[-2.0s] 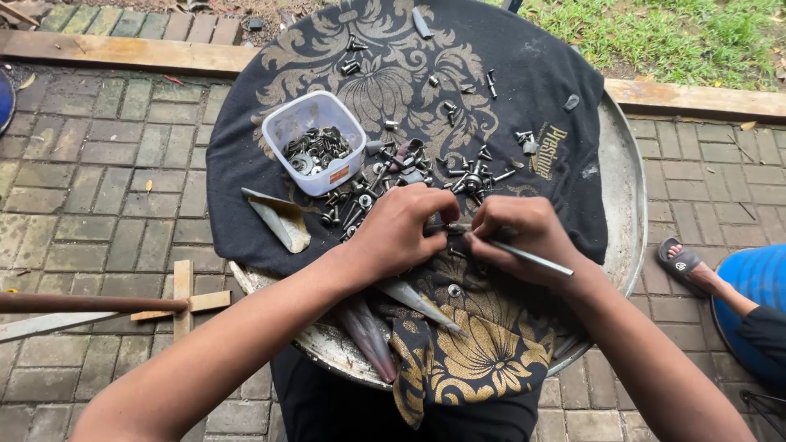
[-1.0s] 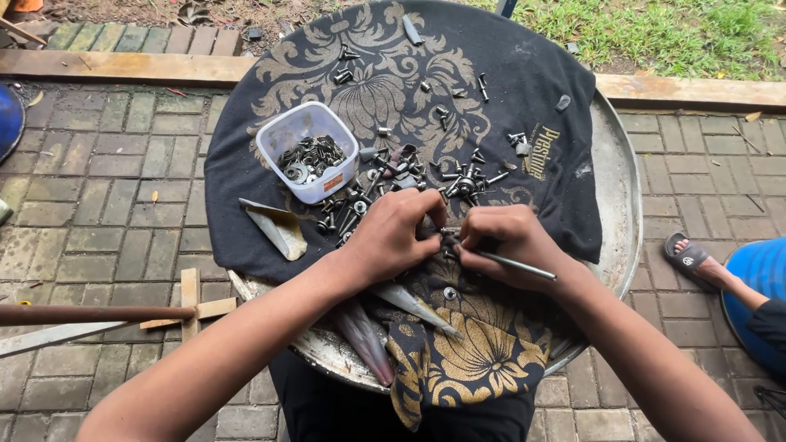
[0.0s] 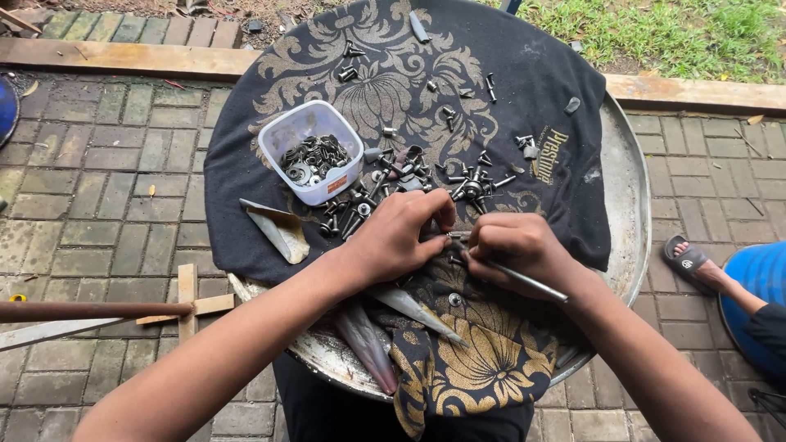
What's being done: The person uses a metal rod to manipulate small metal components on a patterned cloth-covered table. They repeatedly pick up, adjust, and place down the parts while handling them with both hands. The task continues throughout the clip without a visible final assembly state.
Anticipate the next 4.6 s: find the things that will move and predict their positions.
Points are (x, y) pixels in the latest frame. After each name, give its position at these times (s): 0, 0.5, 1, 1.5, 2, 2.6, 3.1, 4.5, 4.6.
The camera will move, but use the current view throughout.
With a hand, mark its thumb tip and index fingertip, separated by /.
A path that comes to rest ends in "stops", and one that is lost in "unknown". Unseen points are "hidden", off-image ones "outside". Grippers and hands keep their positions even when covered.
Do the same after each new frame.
thin metal rod tool: (518, 276) (515, 278) (520, 266) (522, 268) (520, 266) (521, 264) (519, 270) (519, 255) (518, 256)
right hand: (458, 254)/(488, 259) (455, 260)/(486, 261) (459, 249)/(486, 251) (457, 255)/(484, 255) (458, 254)/(484, 254) (459, 249)/(486, 248) (456, 250)/(483, 252) (464, 242)/(482, 245) (462, 243)/(481, 244)

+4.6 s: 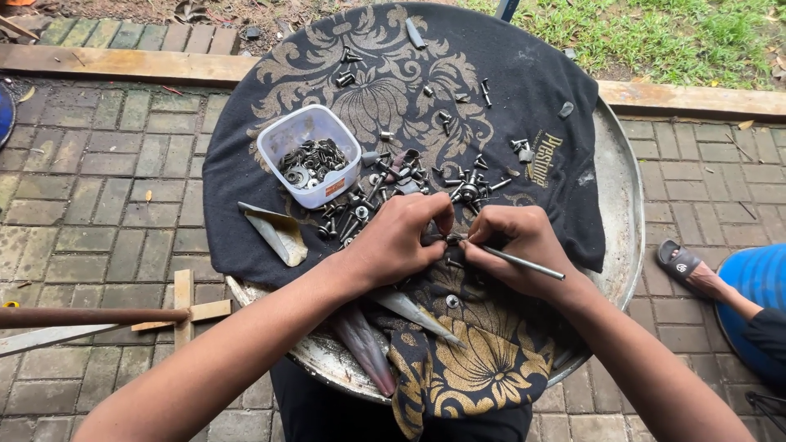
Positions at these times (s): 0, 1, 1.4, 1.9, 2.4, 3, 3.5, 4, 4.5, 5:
thin metal rod tool: (513, 258) (510, 275) (515, 269) (514, 266) (516, 263) (518, 267) (520, 261) (516, 271) (517, 271) (520, 266)
left hand: (440, 244)/(447, 230) (441, 244)/(447, 226) (439, 245)/(446, 229) (443, 242)/(450, 230) (443, 239)/(471, 215) (447, 238)/(491, 198) (442, 242)/(478, 183) (442, 240)/(481, 191) stops
right hand: (459, 245)/(477, 247) (449, 260)/(476, 261) (453, 258)/(479, 258) (454, 256)/(476, 257) (459, 250)/(478, 251) (463, 249)/(482, 252) (461, 246)/(483, 248) (457, 258)/(479, 255) (458, 257)/(481, 257) (462, 253)/(482, 251)

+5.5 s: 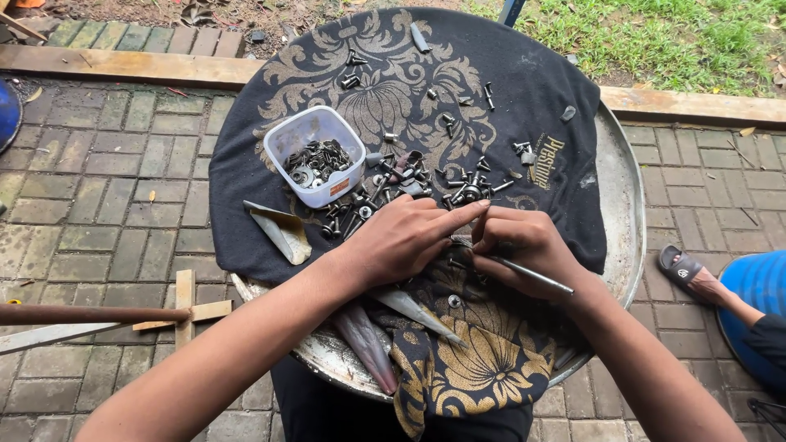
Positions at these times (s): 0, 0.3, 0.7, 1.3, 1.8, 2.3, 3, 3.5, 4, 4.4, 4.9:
left hand: (446, 241)/(485, 201) (446, 241)/(486, 200) (446, 240)/(485, 202) (446, 242)/(458, 236) (443, 245)/(445, 236) (458, 230)/(471, 230) (456, 234)/(466, 224) (456, 236)/(465, 229) (448, 240)/(447, 235) stops
right hand: (464, 257)/(485, 255) (473, 241)/(493, 245) (460, 249)/(483, 255) (463, 250)/(485, 253) (469, 237)/(478, 240) (468, 236)/(462, 235) (471, 236)/(471, 234) (470, 239)/(471, 234) (483, 237)/(483, 237) (470, 251)/(481, 256) (466, 255)/(478, 258)

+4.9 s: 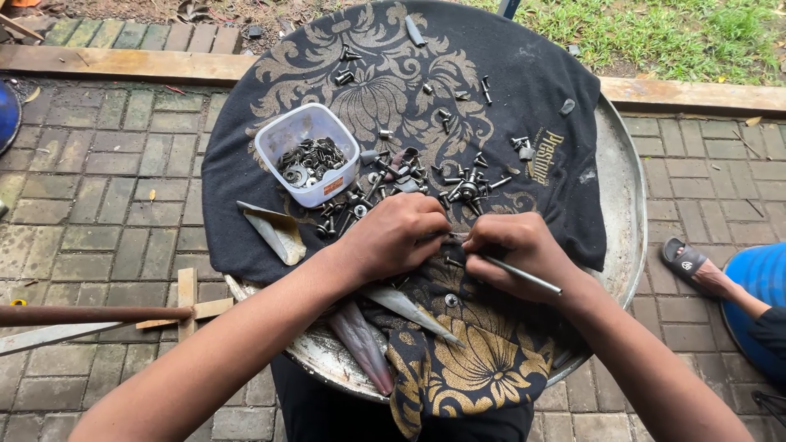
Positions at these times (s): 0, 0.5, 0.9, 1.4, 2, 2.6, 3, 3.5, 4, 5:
thin metal rod tool: (513, 270) (511, 269) (515, 269) (518, 263) (504, 272) (508, 276) (501, 312) stops
small dark metal part: (450, 236) (449, 233) (450, 233) (449, 233) (448, 230) (450, 233) (451, 229) (572, 239) (570, 245) hidden
left hand: (444, 237)/(445, 234) (442, 232)/(441, 231) (442, 235)/(442, 230) (439, 235)/(441, 229) (442, 233)/(444, 230) (442, 241)/(444, 230) (446, 226)/(445, 220) (563, 240)/(568, 232) (563, 239)/(576, 236) (570, 247)/(571, 243)
right hand: (463, 254)/(475, 257) (459, 252)/(473, 251) (460, 255)/(473, 256) (465, 245)/(475, 245) (455, 253)/(468, 250) (462, 253)/(473, 251) (583, 224)/(623, 197) (589, 252)/(590, 236) (574, 247)/(580, 241) (573, 250)/(584, 247)

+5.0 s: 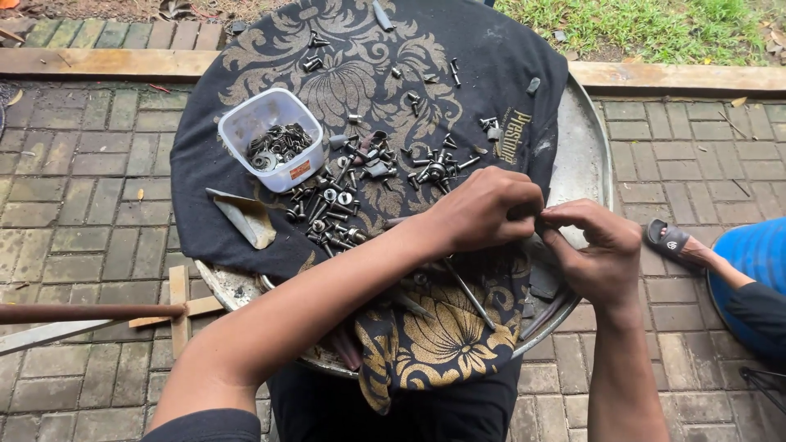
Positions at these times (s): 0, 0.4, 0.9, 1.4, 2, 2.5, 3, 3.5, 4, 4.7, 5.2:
thin metal rod tool: (467, 290) (467, 290) (467, 290) (467, 290) (449, 255) (479, 263) (488, 212) (478, 224) (475, 232) (458, 248) (463, 221)
small dark metal part: hidden hidden hidden hidden hidden hidden (402, 220) (408, 205) (407, 207) (401, 213) (401, 216)
left hand: (531, 219)/(532, 215) (535, 224)/(539, 225) (474, 158)/(477, 161) (381, 156)/(394, 151) (378, 143)/(388, 135) (396, 218)/(389, 208) (398, 226)/(396, 220) (399, 212)/(398, 205) (399, 216)/(397, 210) (397, 219)/(394, 214) (396, 222)/(393, 216)
right hand: (535, 223)/(544, 218) (545, 222)/(548, 214) (555, 219)/(552, 209) (526, 235)/(533, 229) (464, 277)/(458, 246) (477, 259)/(476, 237) (450, 203)/(438, 201) (449, 219)/(444, 221) (445, 221)/(441, 230) (433, 235)/(433, 242) (439, 214)/(434, 211)

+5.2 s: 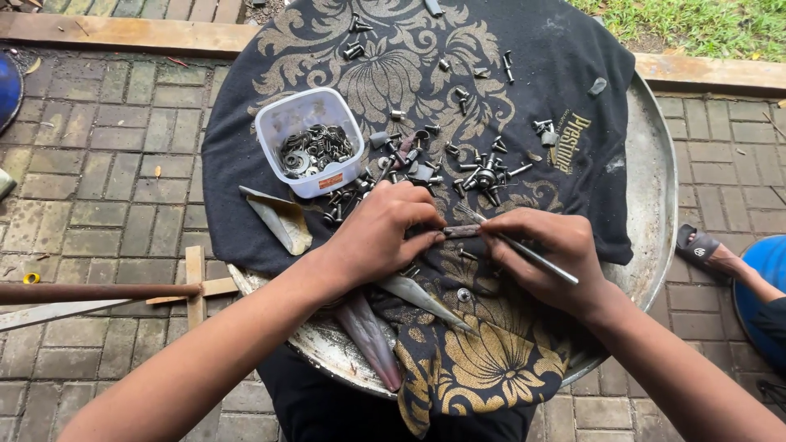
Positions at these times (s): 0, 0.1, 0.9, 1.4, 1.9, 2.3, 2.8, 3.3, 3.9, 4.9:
thin metal rod tool: (524, 249) (523, 242) (523, 265) (520, 270) (519, 278) (513, 278) (514, 276) (519, 267) (523, 267) (519, 276)
right hand: (493, 237)/(489, 233) (487, 232)/(483, 231) (473, 253)/(486, 255) (475, 251)/(491, 259) (470, 262)/(488, 267) (468, 262)/(489, 269) (469, 258)/(479, 259) (474, 246)/(481, 244) (475, 245)/(483, 243) (468, 255)/(482, 255)

